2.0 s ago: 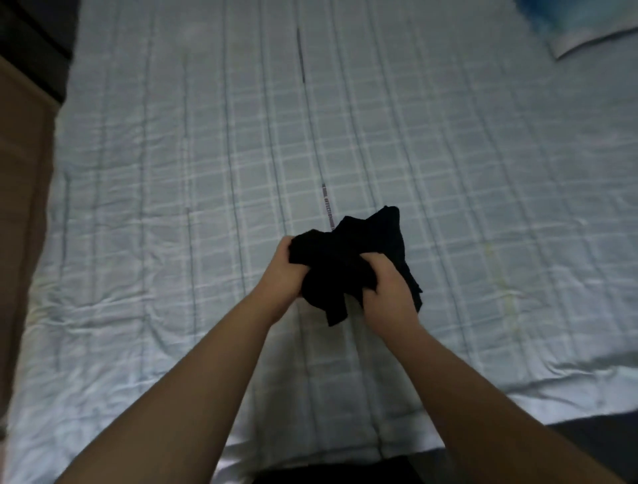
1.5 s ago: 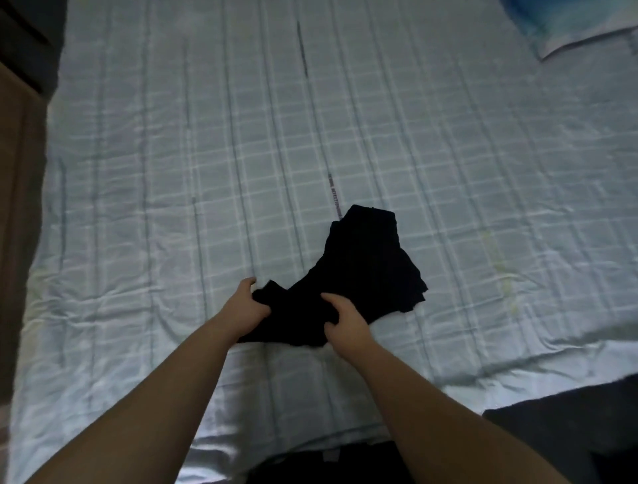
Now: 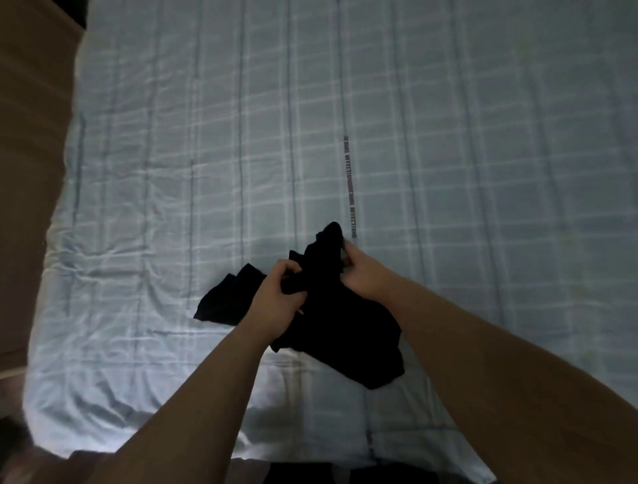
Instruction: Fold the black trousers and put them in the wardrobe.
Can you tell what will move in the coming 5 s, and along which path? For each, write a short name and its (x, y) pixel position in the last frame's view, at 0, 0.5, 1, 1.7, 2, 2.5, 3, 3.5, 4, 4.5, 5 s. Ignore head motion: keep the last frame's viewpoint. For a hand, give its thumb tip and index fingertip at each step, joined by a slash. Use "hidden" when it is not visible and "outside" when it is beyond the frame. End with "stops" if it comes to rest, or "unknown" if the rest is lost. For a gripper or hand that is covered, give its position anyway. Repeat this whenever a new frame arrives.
black trousers: (324, 309) (255, 355) outside hidden hidden hidden hidden hidden hidden hidden hidden
left hand: (302, 297)/(304, 278) (233, 348)/(233, 321) outside unknown
right hand: (331, 272)/(330, 235) (281, 335)/(273, 312) outside unknown

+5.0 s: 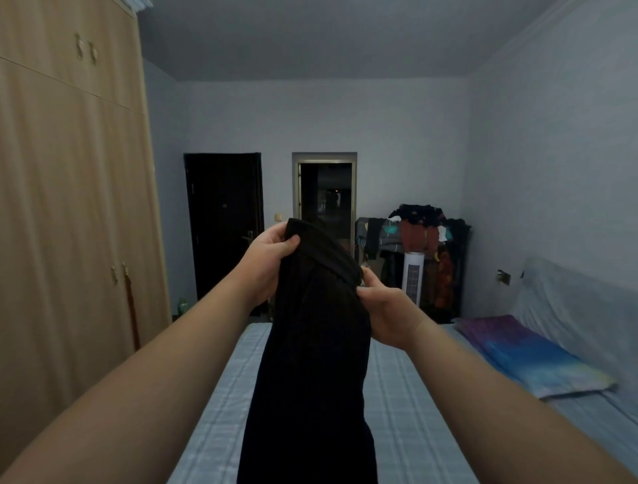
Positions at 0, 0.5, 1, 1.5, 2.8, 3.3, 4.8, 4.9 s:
black trousers: (313, 359) (316, 315) (326, 286) (292, 278) (305, 265) (292, 349) outside outside
left hand: (299, 239)/(310, 229) (287, 209)/(293, 192) (267, 165)/(276, 145) (239, 151)/(246, 127) (280, 203)/(285, 191) (267, 326)/(271, 315) outside outside
right hand: (349, 298)/(337, 270) (357, 232)/(352, 224) (343, 169)/(346, 152) (325, 149)/(322, 145) (327, 201)/(330, 194) (319, 323)/(318, 313) outside outside

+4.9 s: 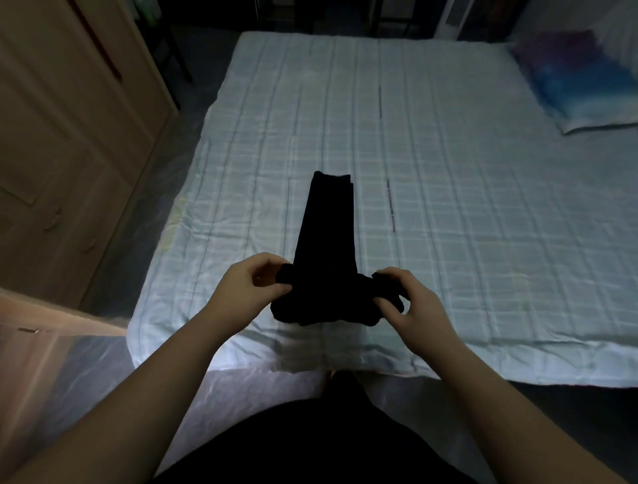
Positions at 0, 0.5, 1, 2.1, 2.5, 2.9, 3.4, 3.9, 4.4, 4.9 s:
black trousers: (327, 261) (338, 192) (333, 201) (332, 215) (330, 219) (330, 227) (329, 226) (330, 223) (328, 236) (325, 268)
left hand: (286, 289)/(290, 273) (308, 157)/(308, 146) (314, 155)/(314, 149) (331, 182)/(328, 170) (328, 241)/(325, 226) (323, 265)/(321, 249) (306, 287)/(310, 276) (299, 267)/(304, 264) (293, 280)/(302, 276) (286, 307)/(299, 300)
right hand: (376, 300)/(376, 276) (369, 170)/(370, 159) (357, 161)/(357, 158) (338, 183)/(342, 173) (335, 240)/(338, 225) (332, 266)/(337, 250) (346, 294)/(343, 282) (348, 284)/(348, 269) (361, 290)/(353, 277) (366, 319)/(356, 304)

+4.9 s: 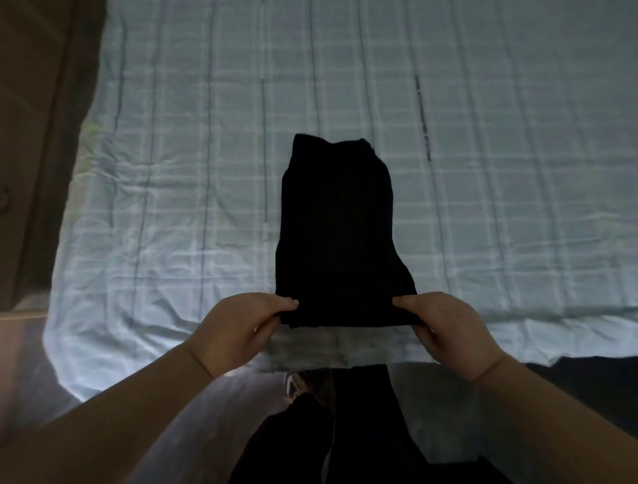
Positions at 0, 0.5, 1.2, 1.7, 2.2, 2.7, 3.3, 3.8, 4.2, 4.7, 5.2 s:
black trousers: (339, 239) (340, 200) (335, 198) (337, 202) (333, 203) (329, 197) (10, 350) hidden hidden hidden hidden
left hand: (278, 314)/(298, 300) (296, 142)/(303, 136) (333, 170)/(327, 146) (304, 165)/(287, 143) (302, 163)/(294, 163) (290, 174)/(281, 169) outside unknown
right hand: (411, 320)/(393, 296) (395, 150)/(392, 144) (351, 165)/(351, 140) (377, 168)/(394, 145) (365, 166)/(374, 158) (358, 168)/(361, 152) outside unknown

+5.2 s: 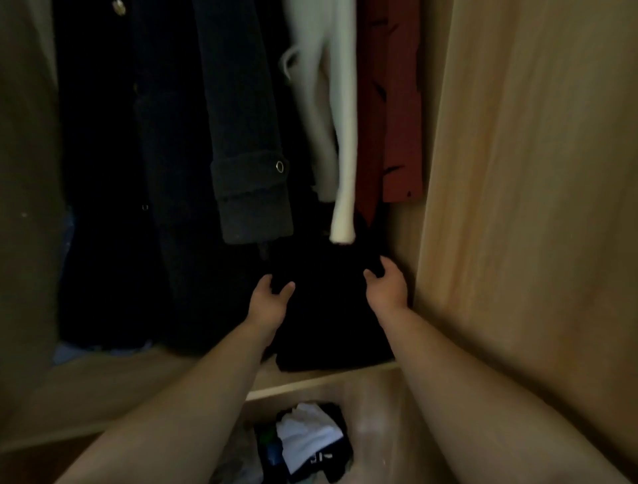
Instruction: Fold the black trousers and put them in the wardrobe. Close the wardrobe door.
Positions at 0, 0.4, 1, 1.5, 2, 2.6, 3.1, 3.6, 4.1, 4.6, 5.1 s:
black trousers: (327, 304) (330, 311) (331, 323) (334, 311) (334, 302) (334, 302) (334, 302) hidden hidden hidden hidden
wooden wardrobe door: (533, 220) (533, 220) (533, 220) (533, 220) (533, 220) (533, 220) (483, 315) (342, 271) (302, 265) (262, 360) (262, 360)
left hand: (292, 281)/(284, 276) (298, 284)/(276, 267) (330, 288)/(314, 274) (333, 301)/(320, 274) (421, 475)/(394, 409) outside outside outside/(50, 435) (78, 481)/(52, 415) outside unknown
right hand: (368, 269)/(374, 256) (359, 274)/(362, 249) (339, 282)/(343, 270) (353, 298)/(356, 271) outside/(491, 442) outside outside (191, 457)/(246, 374) (213, 412)/(245, 338) outside unknown

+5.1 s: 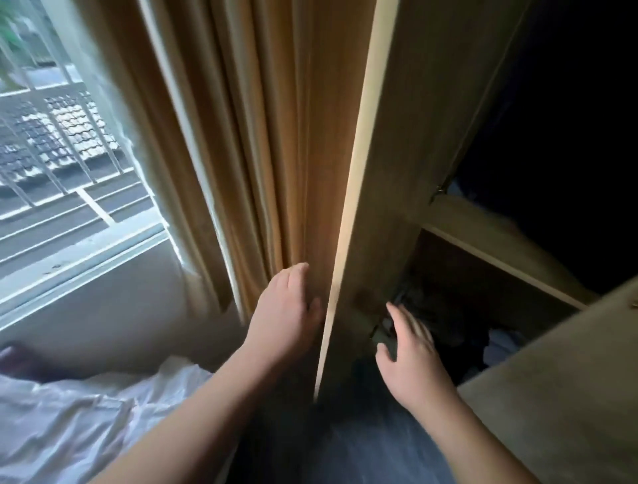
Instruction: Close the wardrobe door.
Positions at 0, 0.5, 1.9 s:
wooden wardrobe door: (568, 389) (568, 389) outside
wooden wardrobe door: (394, 160) (457, 175) (566, 171)
left hand: (317, 295)/(307, 263) (412, 330)/(408, 261) (616, 310)/outside
right hand: (379, 343)/(389, 302) (451, 381)/(463, 335) (621, 313)/outside

